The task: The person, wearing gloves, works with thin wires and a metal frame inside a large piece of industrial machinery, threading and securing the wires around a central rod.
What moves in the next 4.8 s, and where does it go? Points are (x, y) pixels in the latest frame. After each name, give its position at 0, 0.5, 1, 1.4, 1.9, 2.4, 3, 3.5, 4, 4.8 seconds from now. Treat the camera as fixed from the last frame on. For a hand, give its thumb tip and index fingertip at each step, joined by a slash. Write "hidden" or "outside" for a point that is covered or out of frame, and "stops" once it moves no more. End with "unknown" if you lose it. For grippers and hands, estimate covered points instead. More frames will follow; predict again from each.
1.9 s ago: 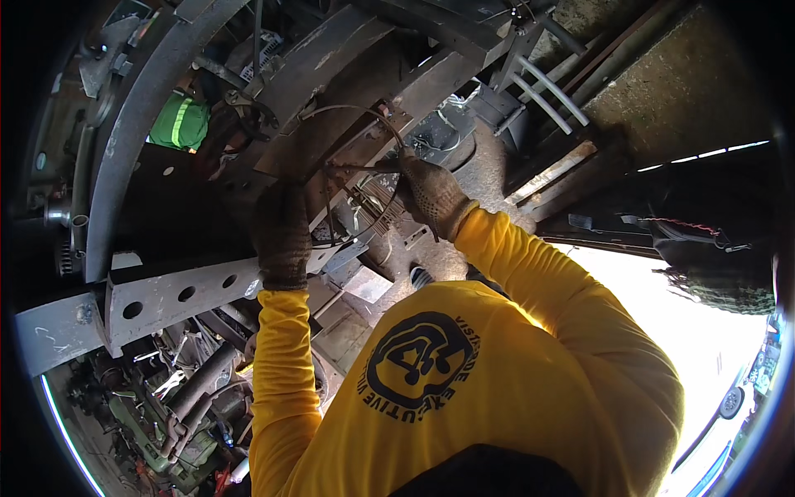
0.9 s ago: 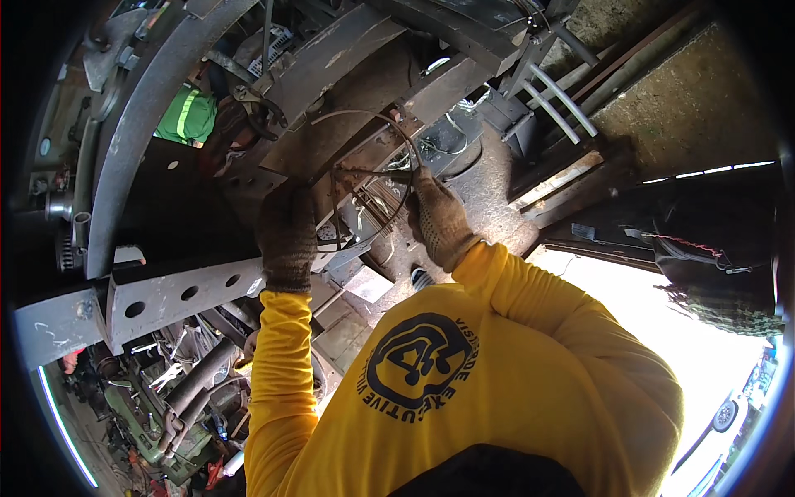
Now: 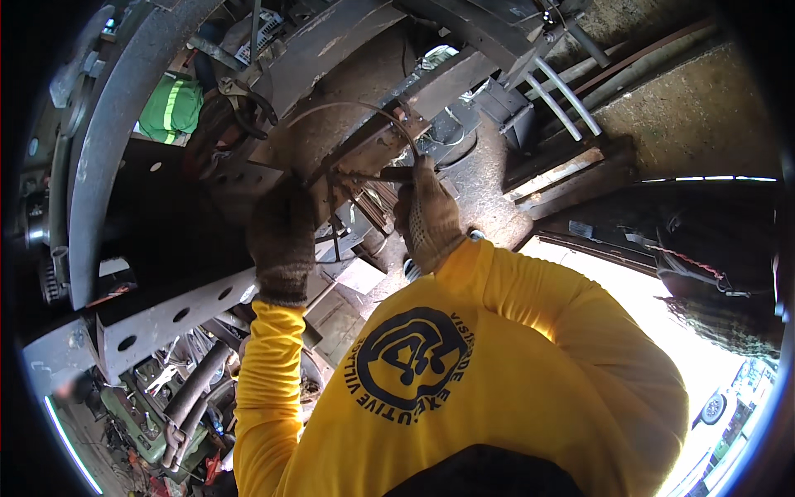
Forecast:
thin curved metal rod: (388, 117) (409, 147) (415, 193) (460, 211) (452, 196) (456, 197) (446, 195) (446, 194) (447, 193) (453, 201)
left hand: (304, 196)/(294, 186) (373, 200)/(359, 179) (420, 225)/(410, 215) (457, 233)/(455, 192) (455, 268)/(437, 207) (455, 264)/(439, 207) (455, 267)/(440, 219) (455, 262)/(441, 225) (455, 262)/(438, 228) (454, 286)/(437, 247)
right hand: (424, 155)/(397, 174) (415, 178)/(410, 168) (425, 265)/(422, 233) (457, 222)/(450, 212) (451, 201)/(435, 211) (452, 201)/(439, 210) (451, 188)/(432, 205) (434, 157)/(414, 166) stops

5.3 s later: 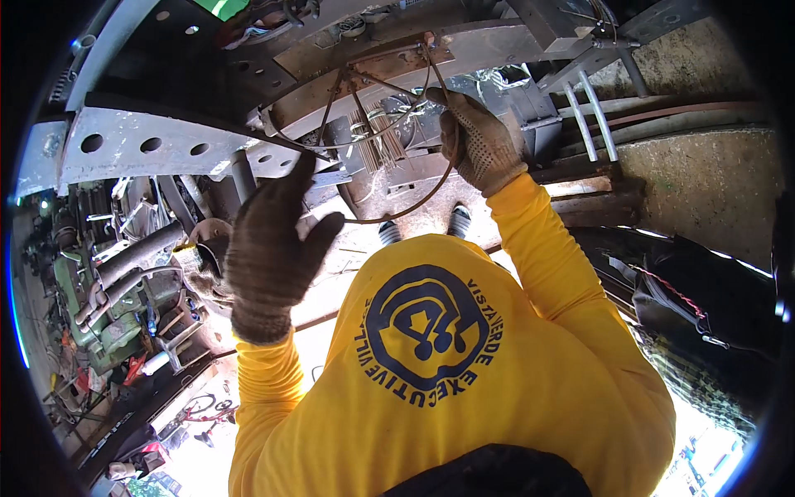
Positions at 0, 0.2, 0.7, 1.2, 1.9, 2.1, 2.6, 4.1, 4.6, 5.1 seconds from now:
thin curved metal rod: (452, 159) (454, 147) (453, 139) (453, 134) (446, 128) (426, 113) (435, 112) (426, 93) (427, 94) (422, 87)
left hand: (337, 219)/(310, 156) (419, 226)/(417, 165) (430, 212)/(430, 176) (427, 209)/(426, 175) (411, 205)/(415, 175) (361, 182)/(375, 158) (390, 188)/(401, 155) (388, 150)/(403, 113) (402, 142)/(416, 110) (380, 143)/(393, 119)
right hand: (457, 94)/(430, 98) (456, 91)/(431, 95) (453, 98)/(428, 100) (441, 119)/(425, 99) (467, 72)/(401, 83) (466, 80)/(408, 84) (460, 69)/(401, 74) (454, 72)/(393, 80) (438, 89)/(400, 83) (430, 93)/(398, 86)

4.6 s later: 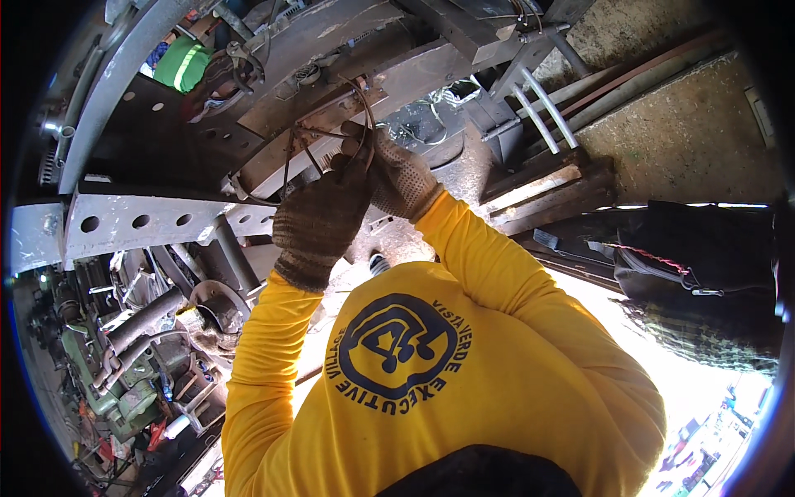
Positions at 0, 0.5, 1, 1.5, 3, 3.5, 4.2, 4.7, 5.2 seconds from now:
thin curved metal rod: (373, 134) (368, 128) (366, 120) (368, 121) (366, 132) (349, 70) outside outside outside
left hand: (358, 184)/(364, 151) (340, 188)/(347, 163) (356, 175)/(352, 150) (350, 177)/(349, 155) (345, 162)/(340, 149) (248, 138)/(267, 137) (267, 128)/(252, 113) (287, 131)/(273, 126) (287, 129)/(277, 132)
right hand: (382, 127)/(349, 128) (375, 132)/(347, 131) (376, 126)/(346, 133) (372, 128)/(346, 134) (410, 116)/(380, 123) (482, 66)/(418, 62) (531, 1)/(515, 2) (520, 15)/(524, 3) outside

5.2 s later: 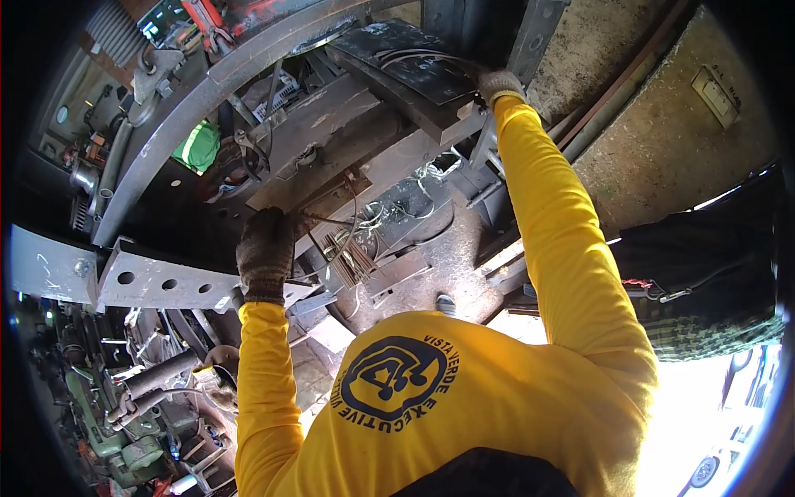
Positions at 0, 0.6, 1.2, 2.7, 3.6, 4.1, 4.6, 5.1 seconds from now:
thin metal rod: hidden hidden hidden hidden hidden (396, 294) (429, 276) (501, 230)
left hand: (289, 217)/(281, 219) (277, 231)/(269, 221) (255, 254)/(249, 233) (275, 247)/(266, 224) (279, 241)/(271, 230) (285, 234)/(278, 230) (284, 220)/(275, 221) (295, 214)/(281, 206)
right hand: (475, 66)/(482, 67) (434, 230)/(437, 218) (376, 303)/(378, 304) (352, 303)/(359, 303) (363, 316)/(369, 317) (423, 328)/(425, 334) (440, 329)/(437, 327) (479, 327)/(460, 300)

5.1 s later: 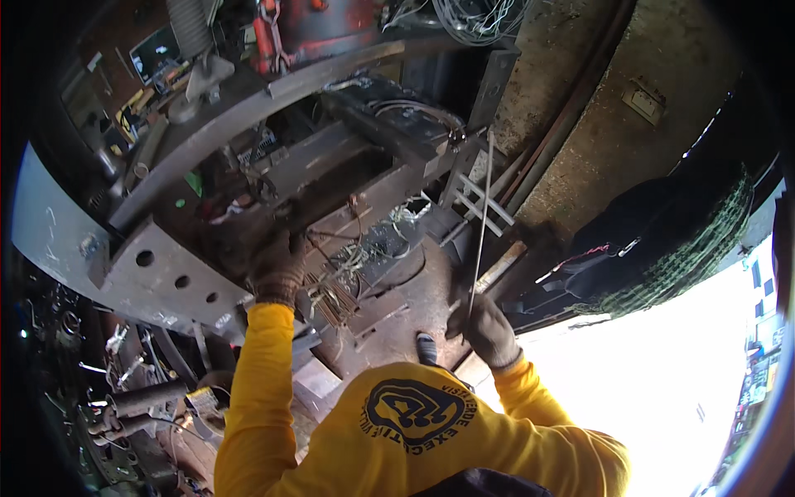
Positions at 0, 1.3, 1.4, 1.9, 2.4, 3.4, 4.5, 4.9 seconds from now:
thin metal rod: (482, 230) (402, 250) (406, 252) (404, 257) (402, 264) (388, 259) (371, 244) (369, 240)
left hand: (300, 236)/(286, 230) (282, 239)/(275, 237) (282, 238)/(275, 233) (283, 238)/(276, 235) (285, 238)/(279, 235) (291, 238)/(285, 230) (291, 241)/(286, 228) (295, 245)/(288, 240)
right hand: (476, 310)/(455, 295) (413, 262)/(406, 261) (412, 262)/(403, 260) (410, 265)/(400, 264) (407, 260)/(396, 262) (379, 265)/(365, 269) (368, 240)/(351, 258) (367, 238)/(343, 252)

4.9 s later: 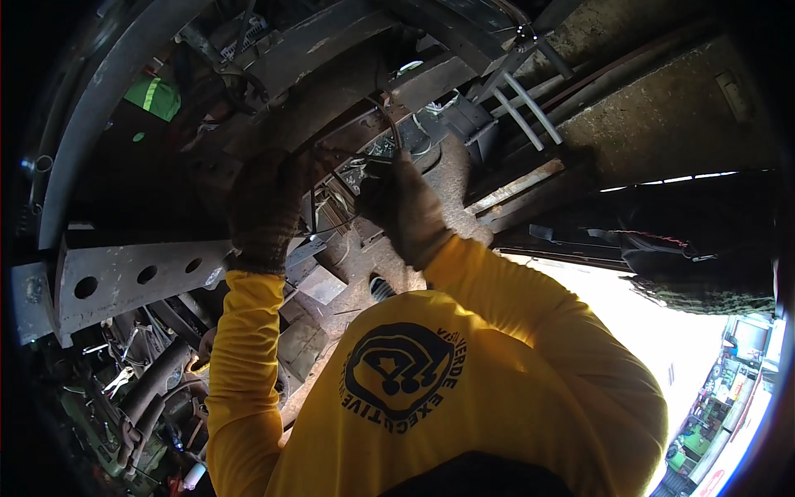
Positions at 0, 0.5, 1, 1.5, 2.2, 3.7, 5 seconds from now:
thin metal rod: (401, 152) (395, 161) (390, 137) (407, 165) (396, 144) (394, 137) (378, 123)
right hand: (400, 149)/(363, 165) (390, 150)/(360, 168) (394, 137)/(366, 151) (403, 173)/(378, 179) (390, 158)/(355, 176) (404, 154)/(370, 166) (385, 133)/(357, 152)

